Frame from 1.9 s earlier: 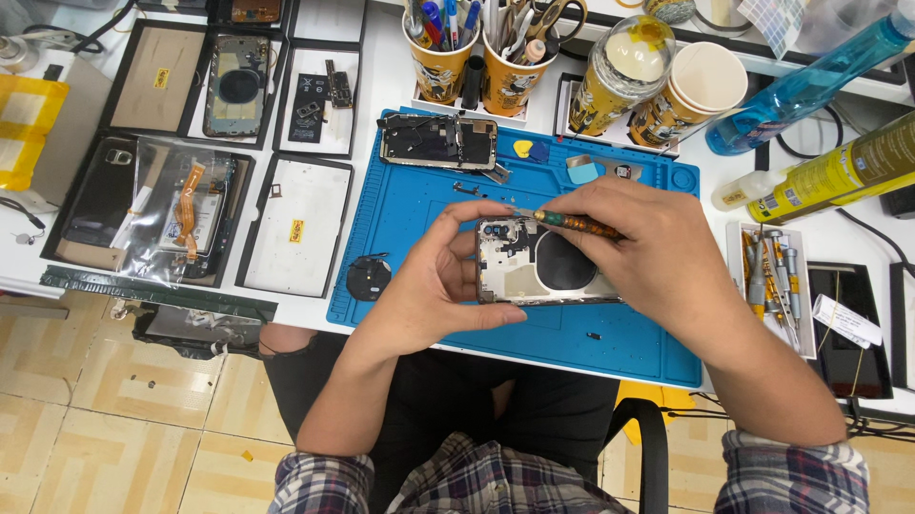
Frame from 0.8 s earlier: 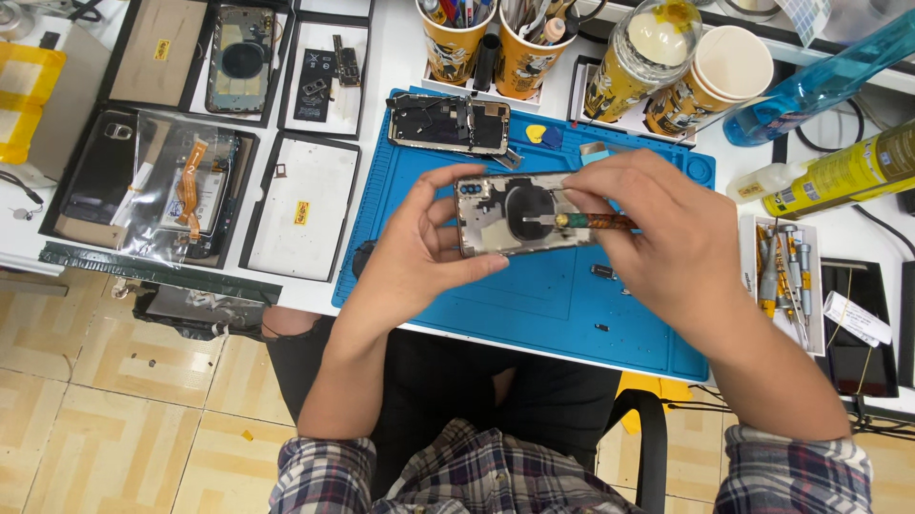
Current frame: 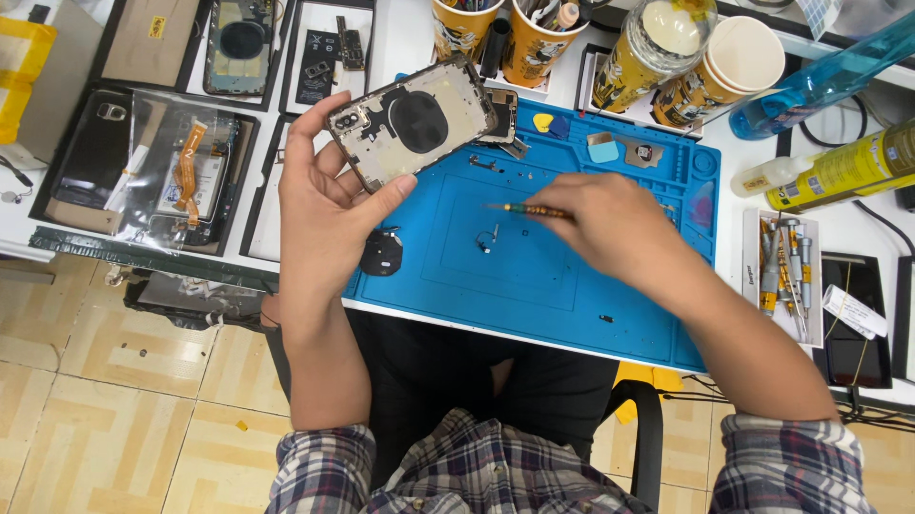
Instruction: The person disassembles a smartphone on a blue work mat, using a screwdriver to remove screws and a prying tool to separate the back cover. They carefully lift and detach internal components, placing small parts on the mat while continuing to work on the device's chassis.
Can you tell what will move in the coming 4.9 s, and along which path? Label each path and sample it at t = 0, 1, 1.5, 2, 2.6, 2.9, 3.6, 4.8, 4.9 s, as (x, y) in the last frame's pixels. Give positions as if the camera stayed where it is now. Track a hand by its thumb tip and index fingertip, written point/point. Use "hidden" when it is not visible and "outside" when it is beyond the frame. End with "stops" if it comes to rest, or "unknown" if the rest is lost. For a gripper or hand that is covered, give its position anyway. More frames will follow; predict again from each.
smartphone back housing with black round coil: (412, 124) (499, 152) (507, 168) (506, 169) (539, 207) (556, 196) (551, 212) (548, 239) (548, 240)
orange-brown precision screwdriver: (538, 210) (710, 252) (799, 274) stops
small phone side button: hidden (594, 195) (587, 192) (594, 191) (652, 146) (582, 135) (586, 164) (564, 187) (565, 188)
left hand: (413, 178)/(349, 97) (462, 169)/(446, 96) (471, 184)/(458, 112) (468, 186)/(456, 113) (494, 213)/(495, 130) (505, 201)/(500, 124) (542, 275)/(510, 130) (554, 310)/(526, 167) (552, 308)/(525, 168)
right hand: (539, 220)/(526, 207) (703, 213)/(707, 204) (585, 188)/(583, 184) (594, 191)/(593, 187) (642, 153)/(654, 127) (586, 137)/(572, 123) (584, 161)/(609, 132) (568, 188)/(631, 212) (564, 189)/(641, 222)

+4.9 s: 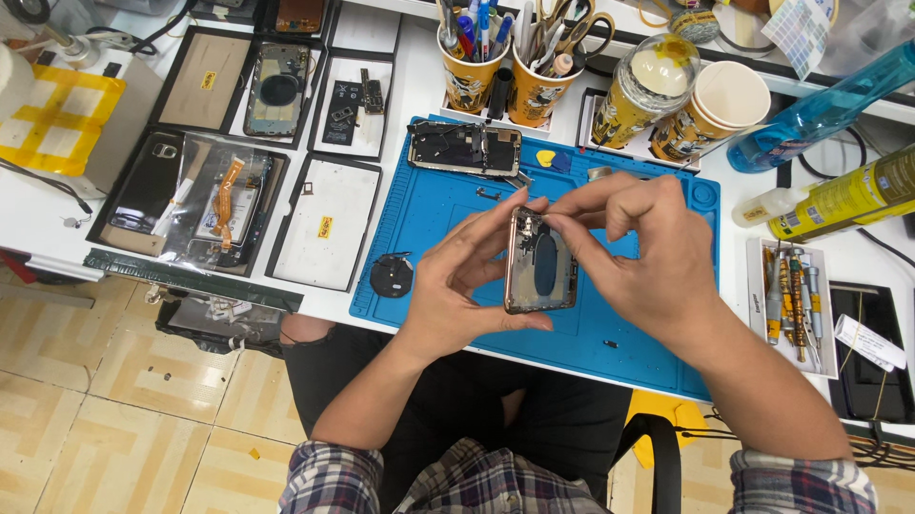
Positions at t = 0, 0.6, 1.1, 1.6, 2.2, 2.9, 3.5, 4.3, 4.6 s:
smartphone back housing with black round coil: (542, 263) (540, 261) (537, 262) (542, 268) (550, 287) (554, 267) (547, 271) stops
left hand: (546, 326)/(518, 198) (544, 325)/(517, 196) (545, 318)/(513, 193) (523, 315)/(509, 191) (519, 346)/(520, 212) (517, 246)/(517, 212) (512, 239)/(512, 220) stops
right hand: (557, 217)/(627, 246) (555, 218)/(618, 239) (547, 215)/(601, 235) (543, 218)/(582, 201) (551, 230)/(544, 222) (554, 237)/(533, 221) (547, 240)/(524, 224) stops

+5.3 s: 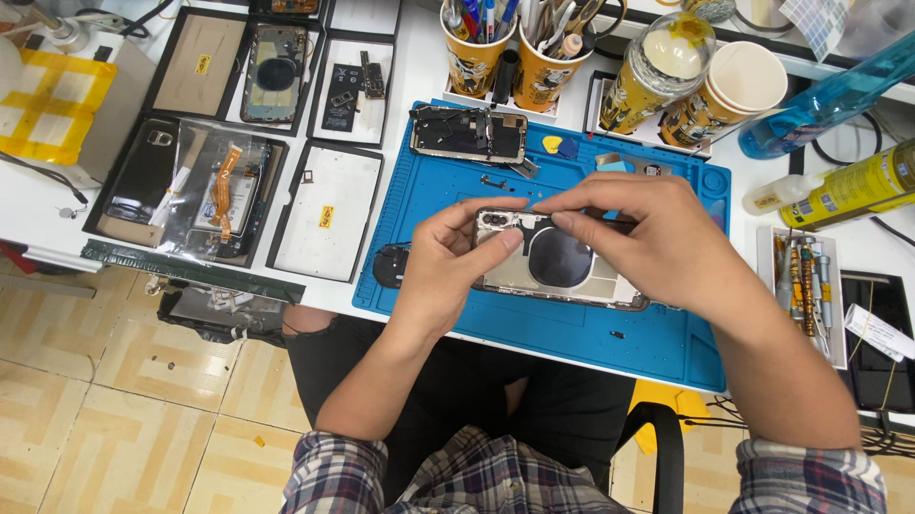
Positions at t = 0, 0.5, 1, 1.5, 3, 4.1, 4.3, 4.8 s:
smartphone back housing with black round coil: (558, 258) (569, 250) (446, 161) (466, 170) (587, 261) (583, 263) stops
tiny metal clip: hidden hidden (533, 248) (508, 247) (583, 218) (554, 205) (564, 203) (552, 208)
left hand: (518, 236)/(521, 202) (521, 297)/(522, 183) (414, 220)/(384, 115) (427, 225)/(406, 118) (544, 314)/(555, 196) (543, 315)/(549, 196) (544, 319)/(554, 200) (538, 316)/(544, 193)
right hand: (557, 218)/(534, 208) (565, 204)/(545, 201) (548, 213)/(533, 208) (513, 251)/(511, 250) (596, 225)/(595, 219) (564, 199)/(561, 191) (574, 190)/(571, 186) (565, 203)/(556, 196)

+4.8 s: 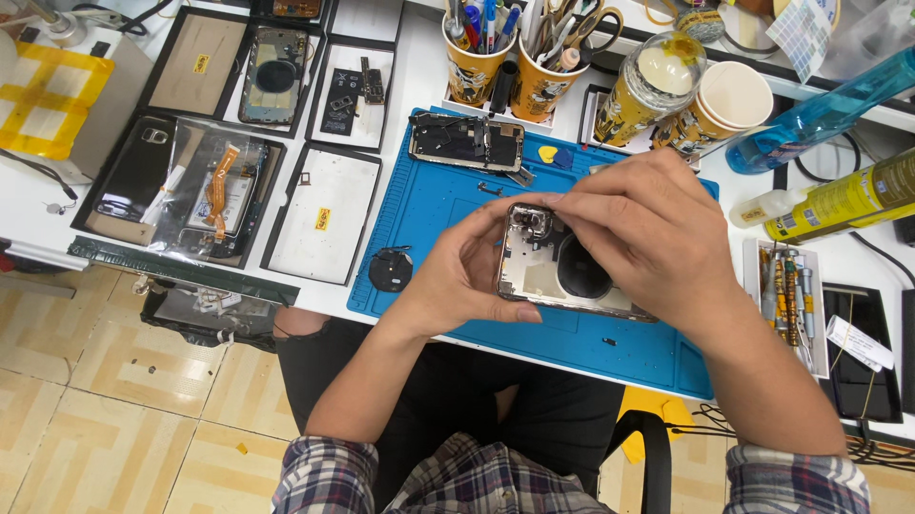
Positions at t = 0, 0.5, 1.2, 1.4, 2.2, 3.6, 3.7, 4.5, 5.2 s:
left hand: (536, 316)/(543, 197) (534, 318)/(538, 193) (532, 319)/(536, 192) (535, 320)/(537, 193) (539, 317)/(536, 194) (548, 331)/(544, 208) (548, 331)/(544, 208) (550, 331)/(547, 215) (548, 333)/(542, 208)
right hand: (564, 206)/(556, 198) (565, 211)/(553, 209) (566, 217)/(574, 211) (564, 219)/(571, 211) (546, 265)/(559, 226) (548, 241)/(545, 235) (548, 241)/(546, 235) (544, 251)/(540, 244) (545, 246)/(531, 238)

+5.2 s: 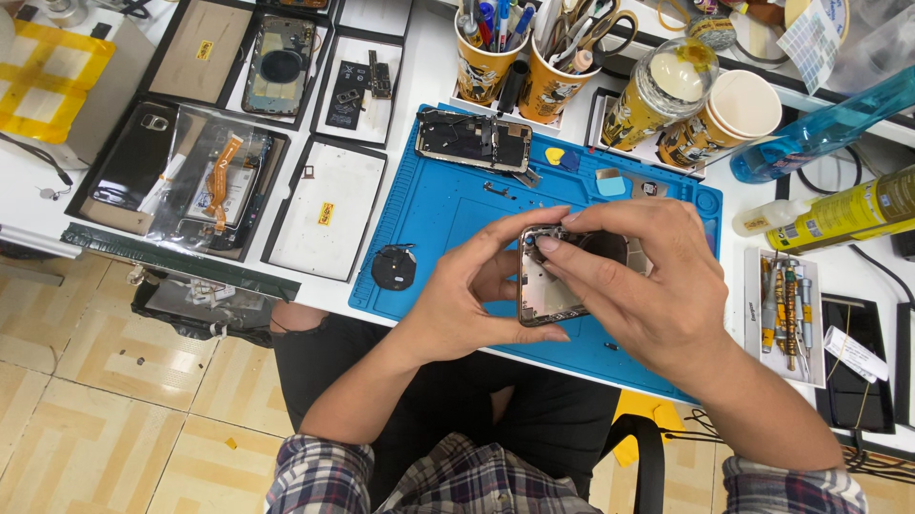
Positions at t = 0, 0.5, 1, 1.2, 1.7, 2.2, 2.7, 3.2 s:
left hand: (559, 341)/(557, 213) (557, 340)/(554, 209) (559, 337)/(556, 210) (561, 338)/(557, 210) (558, 327)/(554, 202) (544, 323)/(538, 194) (549, 328)/(546, 201) (552, 330)/(551, 205)
right hand: (560, 253)/(546, 244) (560, 254)/(550, 243) (559, 251)/(547, 241) (561, 252)/(551, 242) (569, 246)/(553, 232) (572, 233)/(581, 217) (575, 223)/(585, 220) (576, 224)/(587, 222)

